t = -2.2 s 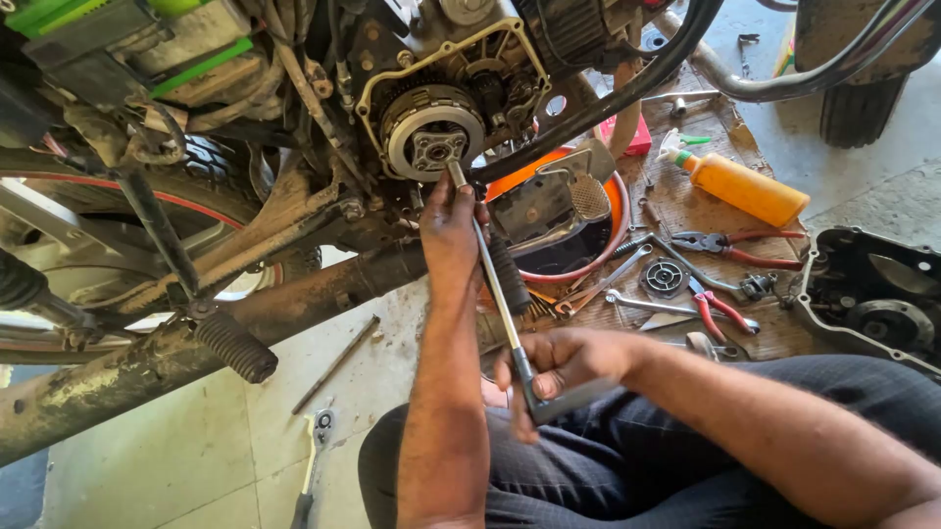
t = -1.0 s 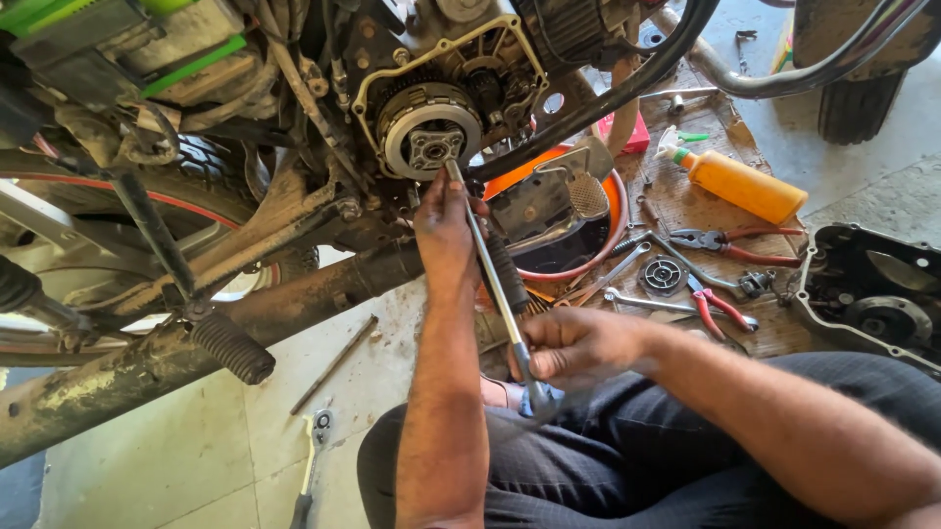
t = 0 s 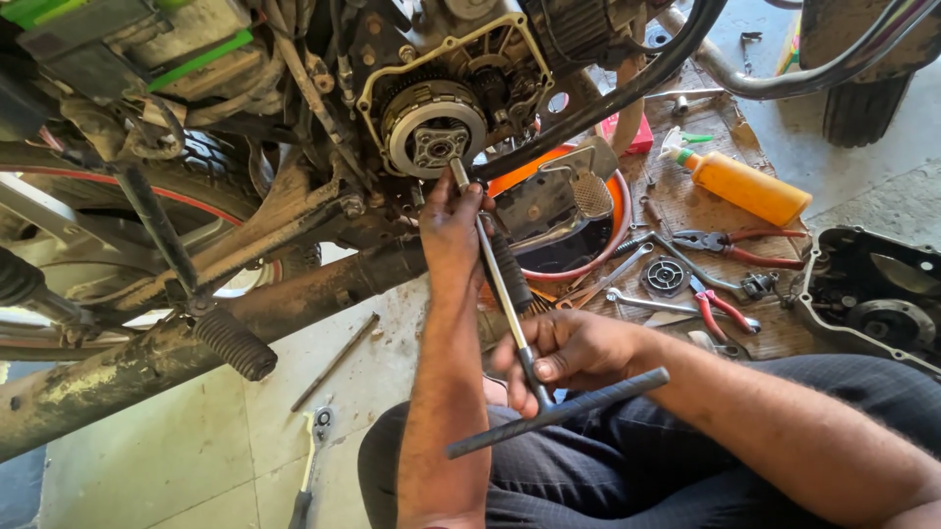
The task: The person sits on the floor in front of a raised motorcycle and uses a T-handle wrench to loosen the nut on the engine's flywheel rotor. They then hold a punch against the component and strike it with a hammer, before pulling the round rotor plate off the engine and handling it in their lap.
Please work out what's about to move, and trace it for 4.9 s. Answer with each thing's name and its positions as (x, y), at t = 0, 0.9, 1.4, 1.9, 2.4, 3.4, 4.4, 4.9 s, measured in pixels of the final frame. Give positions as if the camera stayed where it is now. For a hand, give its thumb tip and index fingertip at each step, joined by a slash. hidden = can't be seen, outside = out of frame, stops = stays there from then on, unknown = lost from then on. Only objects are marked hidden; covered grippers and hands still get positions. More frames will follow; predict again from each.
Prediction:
T-handle socket wrench: (509, 309) (487, 308) (485, 305) (473, 313) (478, 310) (475, 314) stops
left hand: (476, 189)/(457, 164) (450, 194)/(424, 170) (445, 192)/(423, 169) (436, 190)/(427, 167) (436, 184)/(435, 167) (432, 184)/(440, 170) (428, 185)/(441, 183) (431, 335)/(391, 280)
right hand: (539, 369)/(503, 368) (503, 409)/(482, 336) (493, 415)/(484, 365) (534, 398)/(493, 371) (515, 368)/(483, 398) (513, 351)/(485, 395) (495, 386)/(489, 401) (503, 384)/(496, 380)

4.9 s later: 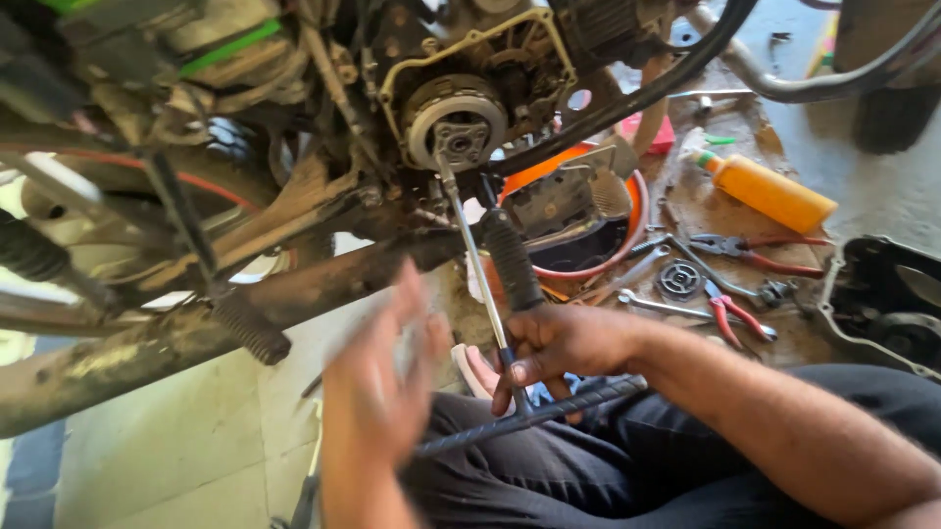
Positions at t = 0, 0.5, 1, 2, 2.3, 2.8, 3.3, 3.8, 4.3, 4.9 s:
T-handle socket wrench: (491, 309) (475, 323) (474, 327) (494, 316) (501, 319) (498, 320) (496, 325) (500, 312) (507, 303) (509, 306)
left hand: (443, 324)/(404, 269) (531, 423)/(569, 400) (473, 474)/(387, 425) (391, 318)/(390, 289) (442, 206)/(444, 182) (453, 194)/(452, 172) (458, 194)/(454, 169) (460, 177)/(455, 149) (459, 169)/(438, 145) (486, 228)/(491, 204)
right hand: (511, 375)/(504, 371) (479, 383)/(464, 372) (489, 418)/(475, 397) (515, 371)/(488, 356) (535, 378)/(486, 353) (521, 376)/(509, 374) (513, 386)/(488, 364) (523, 367)/(466, 351) (549, 418)/(512, 384) (545, 370)/(503, 353)

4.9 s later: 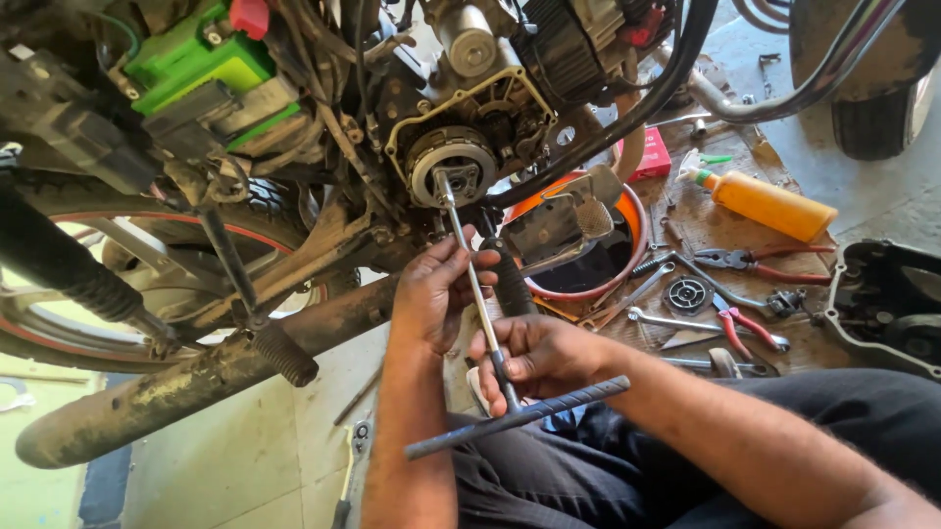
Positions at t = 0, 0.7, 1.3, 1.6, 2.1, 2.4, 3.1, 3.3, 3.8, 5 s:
T-handle socket wrench: (484, 314) (473, 315) (486, 313) (485, 315) (493, 319) (506, 326) (521, 316) (514, 312) (514, 309) (509, 316)
left hand: (465, 248)/(473, 228) (450, 238)/(459, 216) (456, 234)/(457, 209) (454, 232)/(454, 210) (456, 231)/(455, 205) (479, 236)/(484, 215) (485, 222)/(478, 198) (479, 225)/(468, 202) (479, 224)/(476, 208) (472, 223)/(474, 196)
right hand: (508, 365)/(475, 353) (518, 377)/(492, 377) (514, 356)/(499, 354) (510, 356)/(492, 352) (506, 351)/(470, 350) (525, 384)/(494, 372) (543, 356)/(500, 350) (534, 354)/(518, 351) (532, 344)/(509, 347) (537, 367)/(496, 351)

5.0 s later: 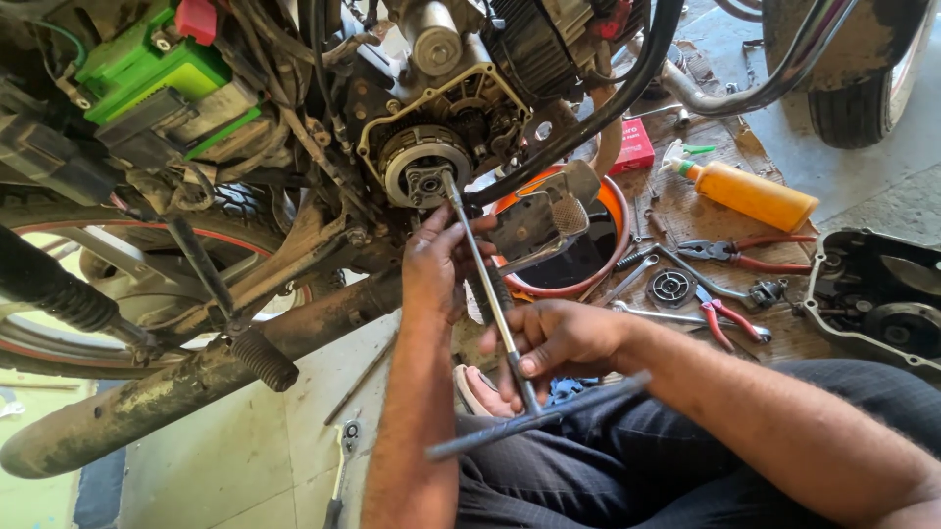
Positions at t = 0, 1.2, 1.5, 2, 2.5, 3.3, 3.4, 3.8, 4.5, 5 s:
T-handle socket wrench: (497, 314) (501, 321) (502, 320) (500, 317) (506, 316) (506, 319) (505, 316) (507, 316) (497, 335) (494, 325)
left hand: (459, 222)/(461, 193) (473, 231)/(450, 203) (468, 229)/(445, 204) (452, 221)/(450, 204) (396, 179)/(455, 193) (409, 186)/(464, 194) (406, 186)/(465, 194) (406, 189)/(467, 195) (400, 196)/(471, 198) (410, 194)/(473, 198)
right hand: (523, 366)/(484, 351) (522, 366)/(478, 348) (527, 363)/(480, 346) (512, 367)/(482, 354) (527, 358)/(497, 348) (530, 361)/(490, 343) (525, 361)/(495, 342) (526, 360)/(495, 344) (523, 386)/(490, 368) (512, 370)/(472, 356)

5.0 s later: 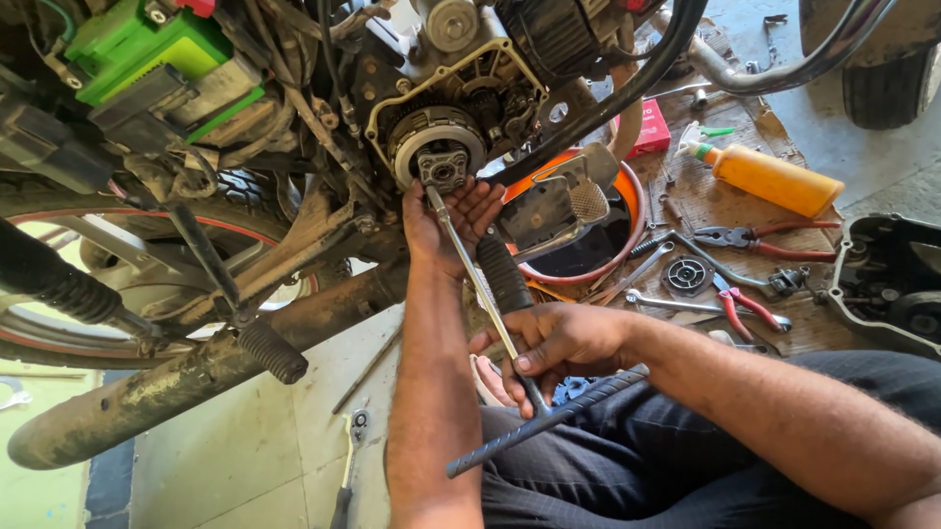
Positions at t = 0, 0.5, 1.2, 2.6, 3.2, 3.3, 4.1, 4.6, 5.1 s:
T-handle socket wrench: (497, 319) (485, 318) (490, 319) (496, 318) (515, 313) (516, 309) (518, 312) (518, 306) (508, 305)
right hand: (517, 366)/(475, 350) (499, 357)/(486, 355) (517, 378)/(476, 356) (513, 364)/(480, 353) (532, 366)/(513, 346) (535, 365)/(514, 344) (540, 364)/(503, 347) (540, 362)/(490, 343) (537, 363)/(490, 341)

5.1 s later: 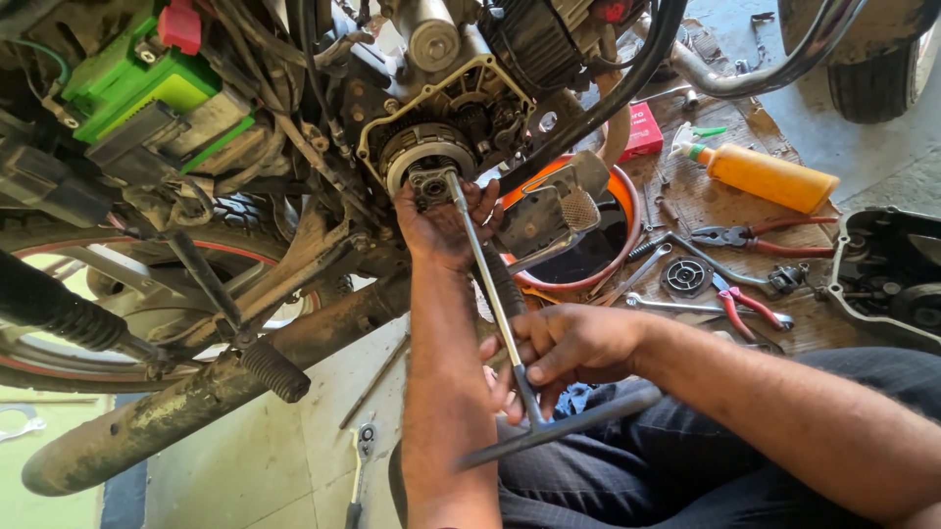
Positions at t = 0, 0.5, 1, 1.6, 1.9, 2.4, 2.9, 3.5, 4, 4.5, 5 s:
right hand: (530, 375)/(485, 354) (530, 370)/(503, 350) (540, 364)/(524, 348) (522, 392)/(475, 371) (513, 370)/(462, 351) (503, 365)/(485, 355) (502, 374)/(488, 367) (512, 388)/(463, 362) (512, 388)/(468, 362) (514, 390)/(472, 368) (511, 394)/(490, 371)

